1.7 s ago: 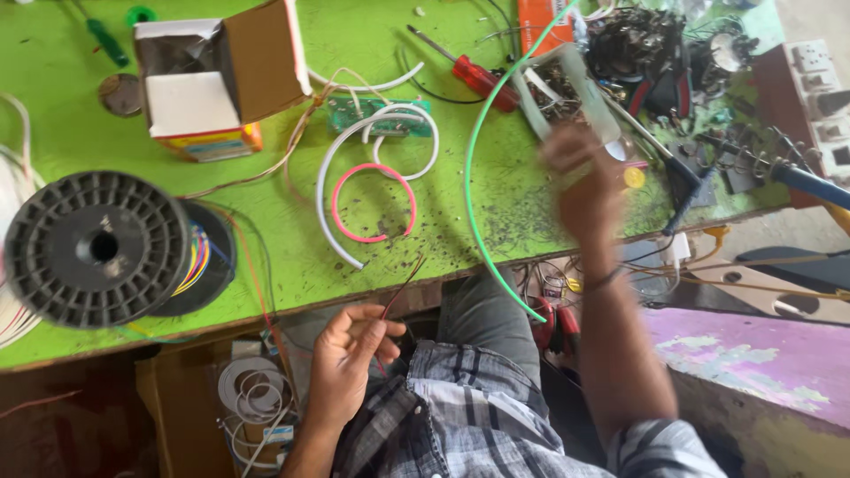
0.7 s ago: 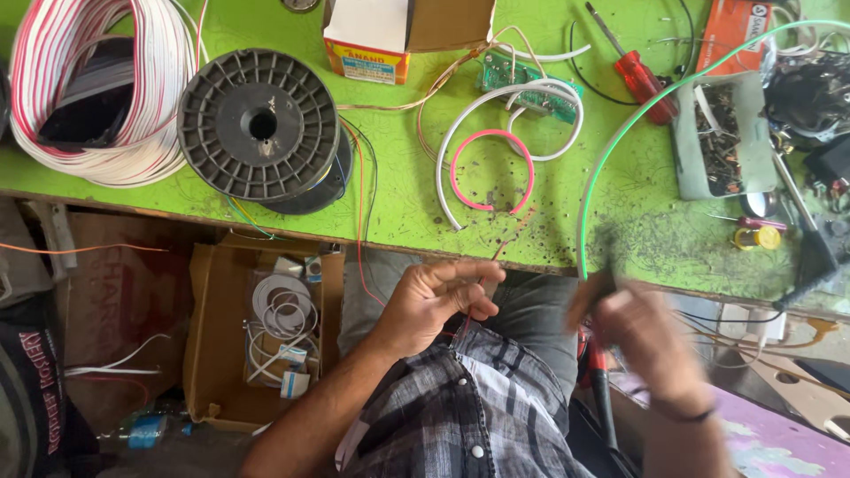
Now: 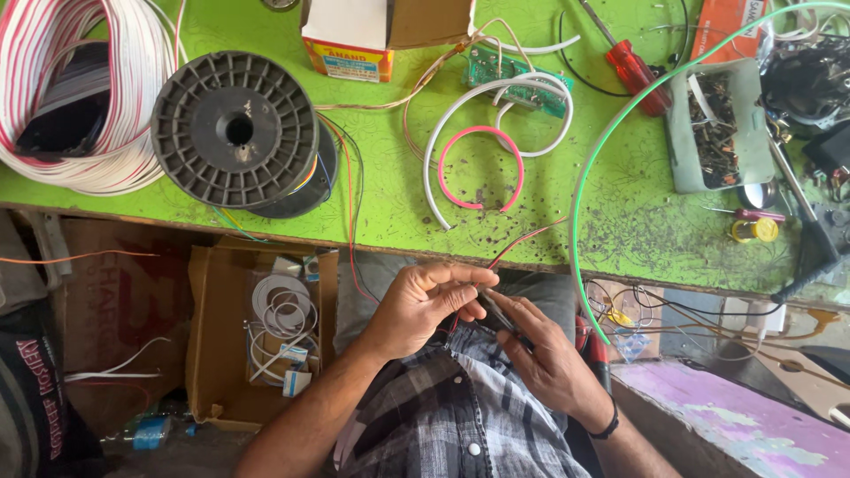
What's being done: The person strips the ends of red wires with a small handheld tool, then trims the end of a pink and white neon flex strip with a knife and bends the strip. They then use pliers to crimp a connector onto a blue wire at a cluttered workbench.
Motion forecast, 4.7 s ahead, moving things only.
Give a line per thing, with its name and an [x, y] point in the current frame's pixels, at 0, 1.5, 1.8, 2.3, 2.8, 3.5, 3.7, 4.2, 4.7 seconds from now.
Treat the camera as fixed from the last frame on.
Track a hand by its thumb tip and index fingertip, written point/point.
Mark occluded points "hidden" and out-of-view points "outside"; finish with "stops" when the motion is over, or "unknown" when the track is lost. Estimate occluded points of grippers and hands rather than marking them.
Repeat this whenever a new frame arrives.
thin red and black wires: [489, 268] [475, 283] [475, 281] [472, 281] [469, 280] stops
wire stripper with red and black handles: [505, 320] [491, 331] [490, 328] [487, 321] [483, 320] stops
left hand: [466, 292]/[484, 281] [454, 317]/[481, 296] stops
right hand: [491, 336]/[481, 292] [484, 347]/[490, 314] [488, 345]/[502, 343] [499, 339]/[506, 346] [494, 338]/[509, 351] [494, 342]/[505, 352] stops

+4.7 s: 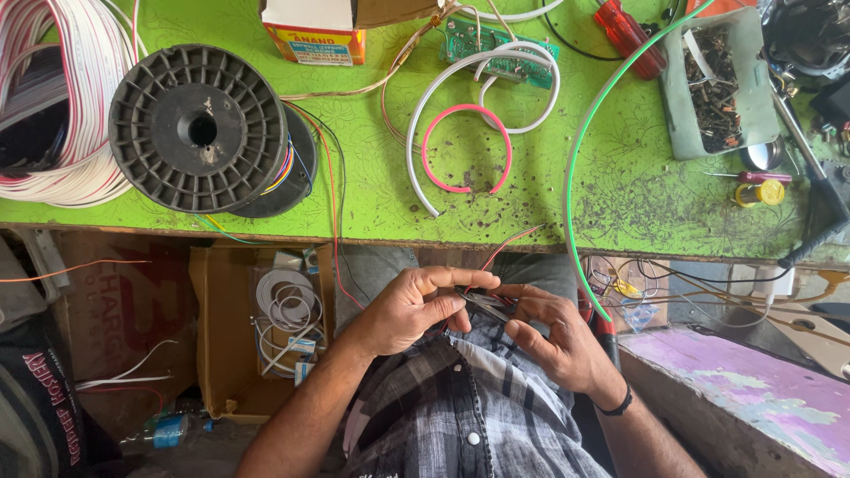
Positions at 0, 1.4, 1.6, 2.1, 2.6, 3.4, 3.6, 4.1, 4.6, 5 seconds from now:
thin red and black wires: [478, 271] [461, 276] [458, 276] [465, 285] [466, 290] [469, 293] [464, 286] [446, 300] [415, 304] [398, 313]
wire stripper with red and black handles: [495, 309] [501, 307] [501, 307] [499, 309] [496, 313] [496, 322] [512, 324] [509, 318] [489, 356] [456, 363]
left hand: [465, 306]/[492, 283] [455, 292]/[477, 259] [453, 290]/[473, 260] [461, 304]/[486, 273] [460, 312]/[488, 277] [458, 317]/[491, 278] [437, 309]/[475, 273] [422, 281]/[427, 264] [412, 239]/[405, 243] [413, 244]/[413, 240]
right hand: [509, 328]/[521, 338] [519, 327]/[503, 289] [519, 324]/[520, 319] [511, 327]/[503, 308] [506, 331]/[505, 324] [504, 333]/[505, 326] [529, 331]/[513, 327] [526, 363]/[513, 340] [506, 362]/[489, 363] [454, 405]/[475, 374]

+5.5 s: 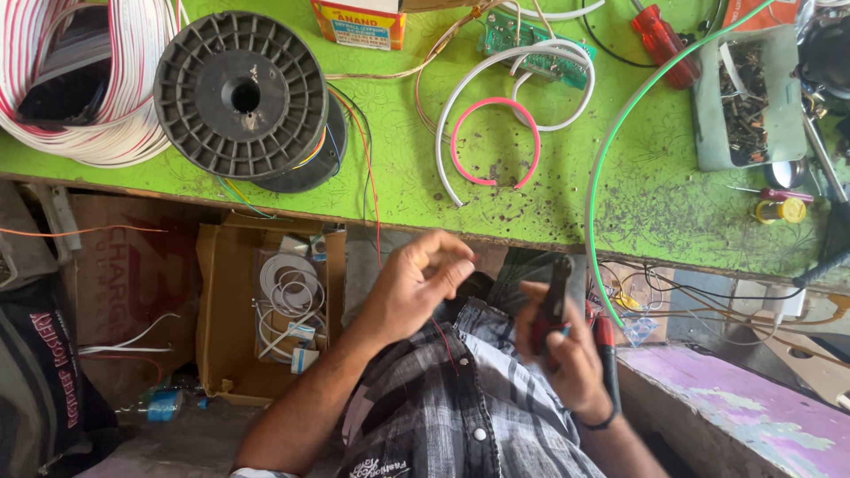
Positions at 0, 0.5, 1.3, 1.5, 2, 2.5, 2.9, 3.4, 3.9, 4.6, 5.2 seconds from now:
thin red and black wires: [436, 325] [447, 337] [447, 337] [445, 340] [444, 335] [442, 337] [442, 338] [454, 327] [447, 338] [434, 329] [422, 324]
wire stripper with red and black handles: [551, 312] [519, 308] [519, 309] [532, 308] [513, 298] [511, 301] [510, 302] [519, 298] [659, 193] [652, 189] [652, 189]
translucent plastic box of small parts: [748, 98] [748, 98] [748, 98] [748, 98] [748, 98] [748, 98] [748, 98] [748, 98] [748, 98] outside [741, 99]
left hand: [470, 264]/[468, 260] [488, 290]/[488, 288] [491, 290]/[489, 289] [488, 288]/[488, 291] [484, 274]/[492, 271] [483, 276]/[488, 276] [482, 277]/[487, 281] [483, 277]/[490, 282] [475, 279]/[485, 271] [456, 281]/[460, 280] [453, 264]/[456, 272]
right hand: [538, 332]/[518, 301] [508, 315]/[513, 264] [511, 325]/[516, 311] [506, 331]/[497, 305] [507, 312]/[507, 262] [507, 312]/[505, 277] [510, 316]/[524, 308] [508, 325]/[505, 314] [637, 195]/[678, 166] outside [698, 163]/[728, 151]

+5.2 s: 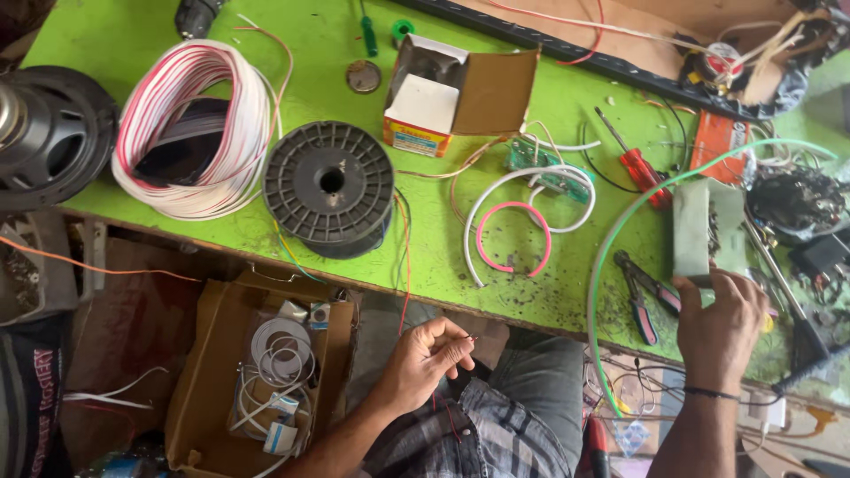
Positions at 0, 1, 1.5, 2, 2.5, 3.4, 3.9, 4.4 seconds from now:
thin red and black wires: [436, 396] [405, 384] [463, 398] [472, 414] stops
small round flux tin: [363, 76] [504, 266] [565, 347] [516, 353] [512, 352] [519, 350] stops
left hand: [470, 341]/[471, 349] [421, 329]/[425, 329] [502, 348]/[497, 350] [511, 354]/[500, 357] [498, 349]/[490, 352] [506, 359]/[499, 363] [505, 359]/[497, 361] [500, 354]/[491, 360]

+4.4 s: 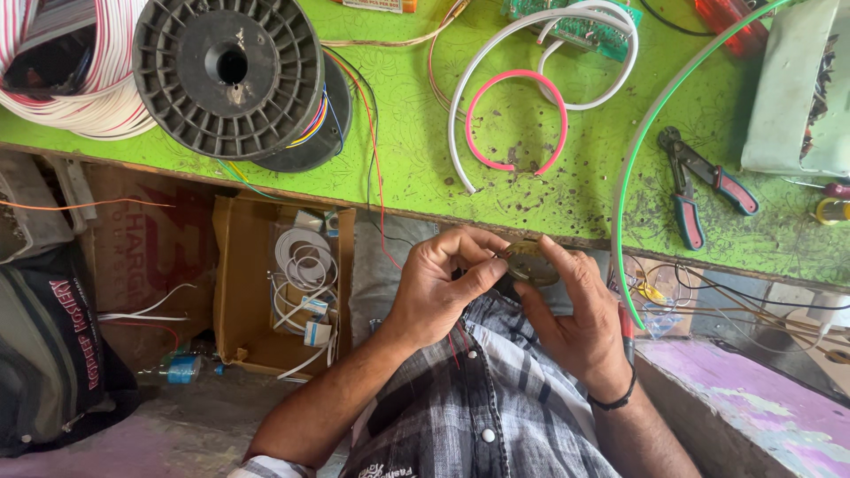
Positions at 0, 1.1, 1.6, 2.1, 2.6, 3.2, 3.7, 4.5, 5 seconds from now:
thin red and black wires: [457, 335] [450, 332] [443, 336] [435, 340] [441, 344] [441, 334] [460, 298] [461, 299] [460, 310]
small round flux tin: [531, 262] [719, 167] [723, 176] stops
pink and white neon flex strip: [517, 73] [517, 73] [517, 73] [535, 115] [520, 99] [533, 113] [480, 151] [431, 187] [427, 273]
left hand: [499, 267]/[488, 274] [485, 266]/[481, 267] [471, 267]/[466, 268] [455, 290]/[441, 288] [500, 291]/[486, 281] [473, 241]/[468, 235] [503, 225]/[513, 212] [499, 232]/[507, 224] [504, 230]/[509, 227]
right hand: [521, 288]/[545, 238] [677, 197]/[758, 148] [719, 189]/[784, 147] [552, 203]/[537, 194] [521, 199]/[515, 149] [560, 225]/[537, 202] [545, 225]/[517, 188] [541, 246]/[510, 204] [519, 241]/[506, 209]

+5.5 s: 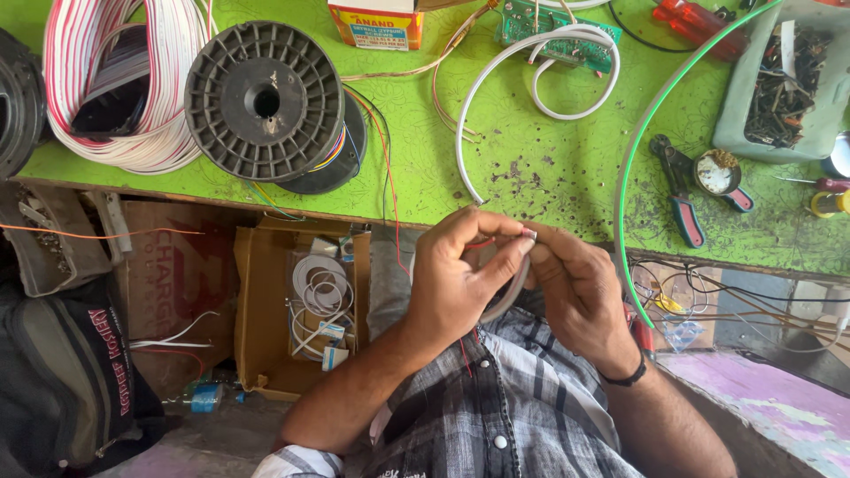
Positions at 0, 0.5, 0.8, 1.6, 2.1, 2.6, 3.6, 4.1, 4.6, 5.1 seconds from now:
thin red and black wires: [475, 319] [512, 304] [511, 311] [511, 313] [515, 315] [460, 334] [465, 347] [474, 343] [484, 328] [497, 313]
pink and white neon flex strip: [491, 315] [488, 330] [487, 330] [485, 330] [486, 331] [586, 136] [525, 125] stops
left hand: [524, 241]/[516, 233] [514, 277]/[522, 248] [517, 279]/[520, 256] [515, 282]/[520, 260] [520, 286]/[523, 260] [474, 298]/[485, 284] [502, 264]/[492, 253] [521, 264]/[502, 265] [517, 257]/[501, 267] [525, 257]/[506, 264]
right hand: [531, 248]/[519, 229] [531, 268]/[515, 241] [529, 271]/[515, 244] [526, 274]/[509, 248] [524, 275]/[510, 248] [604, 232]/[602, 214] [540, 236]/[518, 207] [541, 232]/[523, 206] [559, 232]/[557, 212] [567, 275]/[569, 258]

